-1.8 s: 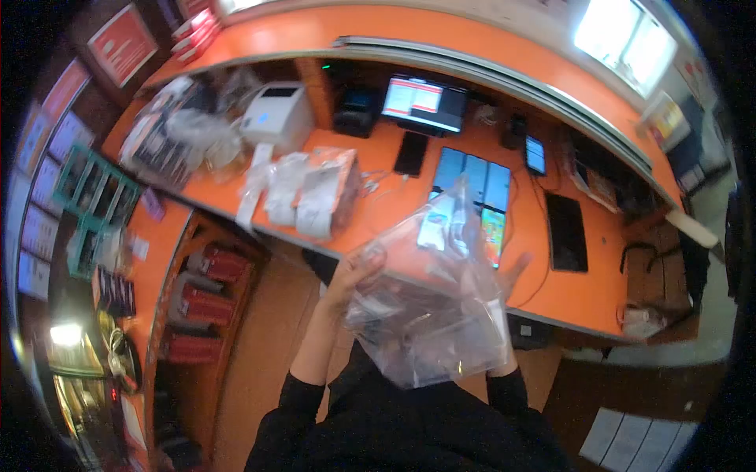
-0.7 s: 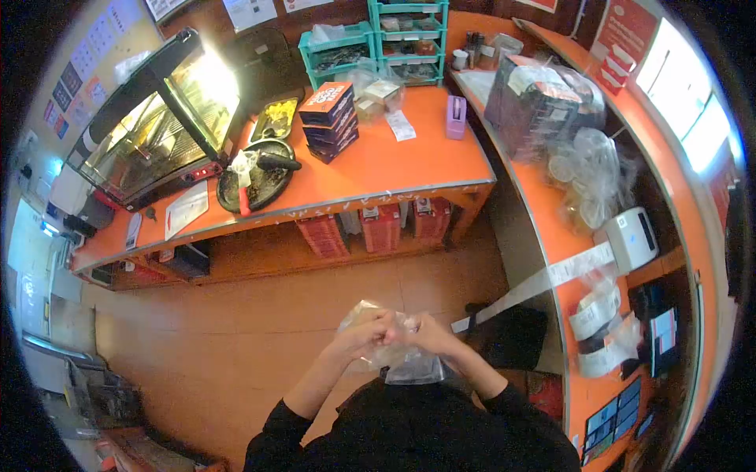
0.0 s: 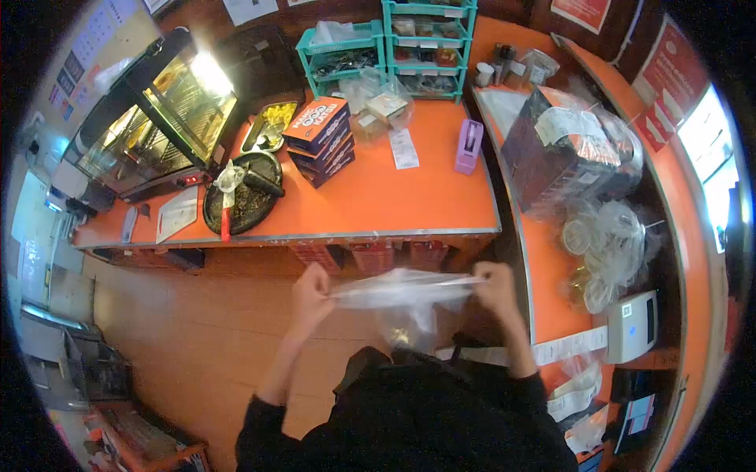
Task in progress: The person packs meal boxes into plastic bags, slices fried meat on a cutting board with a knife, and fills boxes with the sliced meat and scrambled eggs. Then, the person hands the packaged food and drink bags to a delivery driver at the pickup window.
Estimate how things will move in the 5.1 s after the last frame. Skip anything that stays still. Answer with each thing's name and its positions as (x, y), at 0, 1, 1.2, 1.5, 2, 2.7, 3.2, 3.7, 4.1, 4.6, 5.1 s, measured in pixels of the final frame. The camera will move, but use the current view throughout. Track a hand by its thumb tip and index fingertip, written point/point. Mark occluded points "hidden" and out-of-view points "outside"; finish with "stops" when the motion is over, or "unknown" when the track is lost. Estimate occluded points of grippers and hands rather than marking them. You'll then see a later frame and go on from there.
large clear plastic bag: (404, 297) (391, 256) (385, 242) (374, 223) (387, 222) (407, 216) (419, 218) (409, 211) (410, 215) (412, 211) (412, 208)
orange and navy meal box 1: (315, 123) (315, 123) (315, 123) (315, 123) (315, 123) (310, 121) (369, 174) (392, 186) hidden hidden hidden
orange and navy meal box 2: (321, 149) (321, 149) (321, 149) (321, 149) (321, 149) (321, 149) (321, 149) (314, 139) (392, 185) (400, 188) hidden
orange and navy meal box 3: (324, 162) (324, 162) (324, 162) (324, 162) (324, 162) (324, 162) (324, 162) (324, 162) (324, 162) (319, 150) (395, 175)
left hand: (333, 291)/(330, 278) (371, 265)/(351, 245) (348, 229)/(338, 219) (324, 224)/(301, 220) (337, 219)/(332, 198) (355, 214)/(340, 188) (368, 229)/(362, 204) (371, 208)/(352, 184) (372, 217)/(358, 188) (374, 216)/(358, 181) (375, 220)/(360, 181)
right hand: (466, 283)/(479, 288) (448, 212)/(443, 203) (429, 193)/(423, 176) (440, 184)/(437, 167) (419, 191)/(415, 179) (349, 124)/(316, 113) (379, 187)/(359, 152) (322, 142)/(289, 128) (388, 191)/(363, 160) (332, 156)/(297, 146) (397, 182)/(364, 146)

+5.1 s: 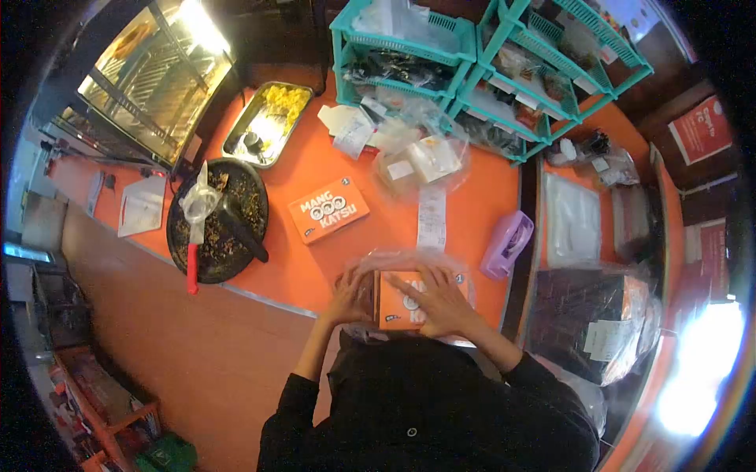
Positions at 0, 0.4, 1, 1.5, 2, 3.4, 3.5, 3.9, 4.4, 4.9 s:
orange and navy meal box 4: (330, 210) (330, 210) (330, 210) (330, 210) (330, 210) (330, 210) (330, 210) (330, 210) (330, 210) (381, 235)
bunch of plastic-wrapped cutlery: hidden (387, 6) (384, 0) (390, 14) (388, 12) outside outside outside (468, 106) (432, 293)
left hand: (373, 320)/(368, 267) (381, 316)/(366, 263) (356, 176)/(358, 149) (378, 16)/(367, 6) (375, 16)/(366, 12) outside outside outside/(355, 1) (335, 215)/(342, 159) (384, 270)/(396, 207)
right hand: (416, 325)/(392, 275) (377, 41)/(389, 36) outside outside (395, 11)/(405, 3) outside outside outside (479, 169)/(474, 154) (424, 328)/(426, 311)

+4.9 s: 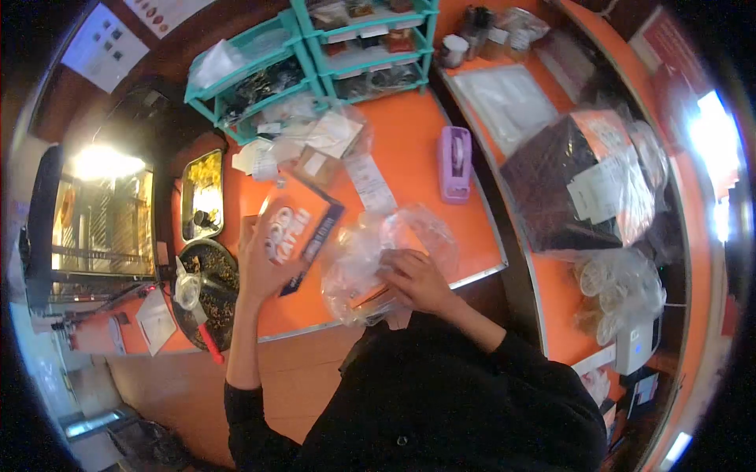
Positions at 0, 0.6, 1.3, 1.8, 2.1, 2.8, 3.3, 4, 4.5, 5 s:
large clear plastic bag: (390, 262) (398, 259) (385, 263) (374, 262) (382, 255) (358, 269) (366, 259) (373, 243) (245, 241) (269, 279)
orange and navy meal box 1: hidden hidden hidden hidden hidden hidden hidden hidden (406, 226) (362, 234)
orange and navy meal box 2: hidden hidden hidden hidden hidden hidden hidden hidden (355, 217) (330, 245)
orange and navy meal box 3: (384, 269) (384, 269) hidden hidden hidden hidden hidden hidden (251, 214) (274, 278)
orange and navy meal box 4: (293, 231) (399, 251) (370, 297) (370, 297) (370, 297) (370, 297) (384, 264) (394, 238) (214, 206) (263, 239)
left hand: (310, 259)/(285, 203) (383, 288)/(387, 229) (320, 313)/(312, 267) (267, 306)/(261, 305) (257, 275)/(254, 250) (497, 309)/(446, 282) (378, 303)/(360, 233) (385, 223)/(379, 208) (112, 167)/(135, 171) (239, 273)/(213, 240)
right hand: (394, 288)/(382, 272) (461, 228)/(453, 212) (522, 198)/(481, 179) (516, 198)/(475, 189) (539, 214)/(498, 207) (384, 300)/(378, 257) (378, 275)/(365, 241) (433, 283)/(447, 247) (352, 216)/(380, 176) (398, 121)/(392, 130)

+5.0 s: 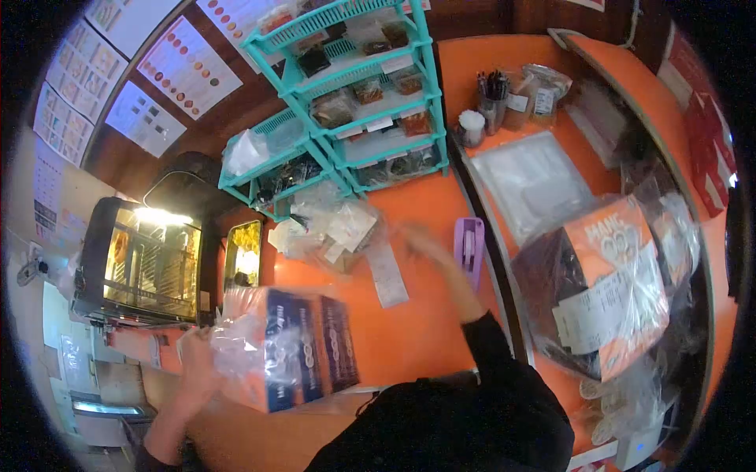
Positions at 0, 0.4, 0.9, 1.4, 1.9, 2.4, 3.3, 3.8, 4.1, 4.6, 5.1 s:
large clear plastic bag: (281, 350) (299, 349) (294, 346) (286, 354) (284, 348) (286, 351) (286, 351) (285, 350) (291, 354) (284, 354) (299, 340)
orange and navy meal box 4: (246, 348) (295, 357) (290, 348) (285, 355) (284, 353) (284, 353) (284, 353) (284, 353) (284, 353) (284, 353) (297, 341)
thin white cable tie: hidden hidden (364, 231) (276, 346) (274, 350) (271, 341) (274, 338) (274, 339) hidden hidden hidden
left hand: (237, 359)/(222, 333) (273, 348)/(271, 344) (275, 343)/(277, 346) (270, 354)/(266, 348) (274, 350)/(265, 353) (278, 350)/(274, 347) (277, 348)/(273, 348) (280, 348)/(278, 349) (282, 348)/(278, 349) (265, 372)/(249, 362) (261, 354)/(274, 338)
right hand: (401, 222)/(397, 230) (462, 116)/(471, 117) (372, 223)/(366, 218) (283, 361)/(288, 354) (288, 358)/(283, 352) (277, 339)/(276, 334) (279, 338)/(278, 336) (283, 332)/(273, 325) (284, 332)/(268, 326) (297, 315)/(303, 315) (313, 313)/(309, 302)

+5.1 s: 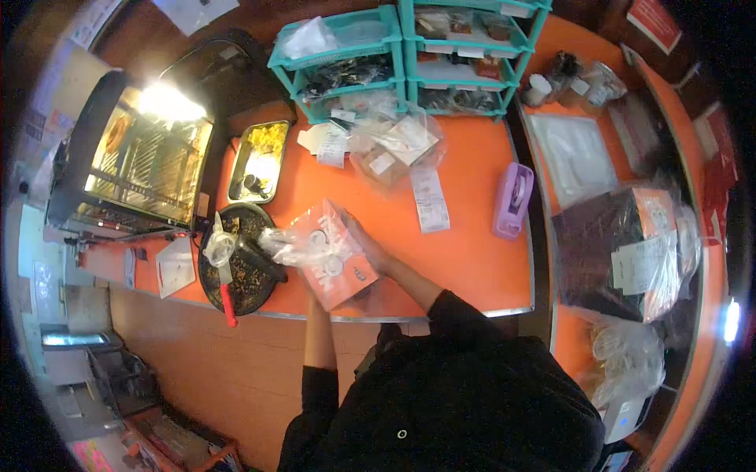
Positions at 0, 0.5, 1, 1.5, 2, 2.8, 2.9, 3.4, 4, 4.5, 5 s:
large clear plastic bag: (331, 254) (326, 256) (326, 256) (326, 256) (326, 256) (320, 256) (328, 255) (414, 378) outside outside outside
orange and navy meal box 4: (331, 254) (323, 253) (323, 253) (323, 253) (323, 253) (314, 253) (325, 254) (433, 407) outside outside outside
white paper receipt: (430, 198) (430, 198) (430, 198) (430, 198) (483, 233) (334, 270) (332, 267) (398, 428) outside outside outside
strip of clear tape: hidden hidden (503, 268) (428, 196) (464, 231) (332, 253) hidden hidden hidden hidden hidden
left hand: (283, 266)/(299, 249) (411, 289)/(413, 272) (517, 228)/(516, 234) (396, 205)/(395, 201) (414, 223)/(421, 223) (291, 270)/(286, 256) (292, 244)/(300, 235) (446, 404)/(454, 394) outside outside outside
right hand: (358, 223)/(346, 212) (517, 214)/(522, 215) (493, 303)/(496, 302) (454, 191)/(459, 195) (497, 242)/(495, 252) (363, 258)/(359, 248) (373, 257)/(364, 251) (452, 376)/(445, 345) outside outside outside

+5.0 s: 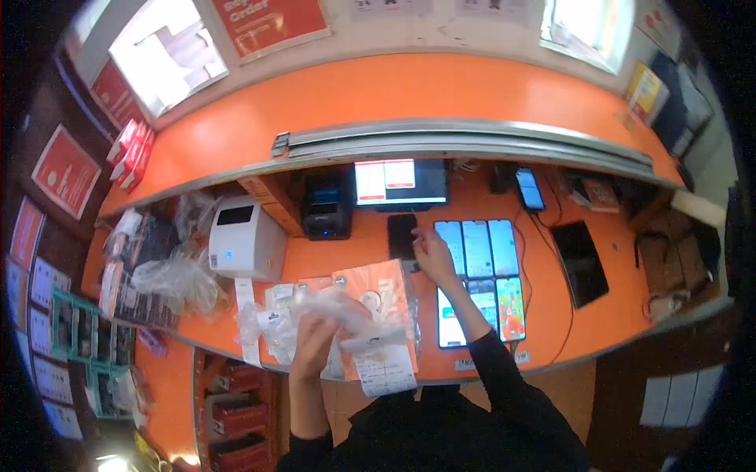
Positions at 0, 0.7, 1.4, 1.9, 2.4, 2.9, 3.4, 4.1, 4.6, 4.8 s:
large clear plastic bag: (372, 316) (391, 314) hidden hidden hidden hidden hidden hidden hidden hidden
white paper receipt: (383, 363) (393, 347) hidden hidden hidden hidden hidden hidden hidden hidden
left hand: (349, 330)/(363, 311) (347, 407)/(355, 383) outside outside outside unknown
right hand: (416, 241)/(416, 232) (418, 342)/(408, 338) outside outside outside unknown

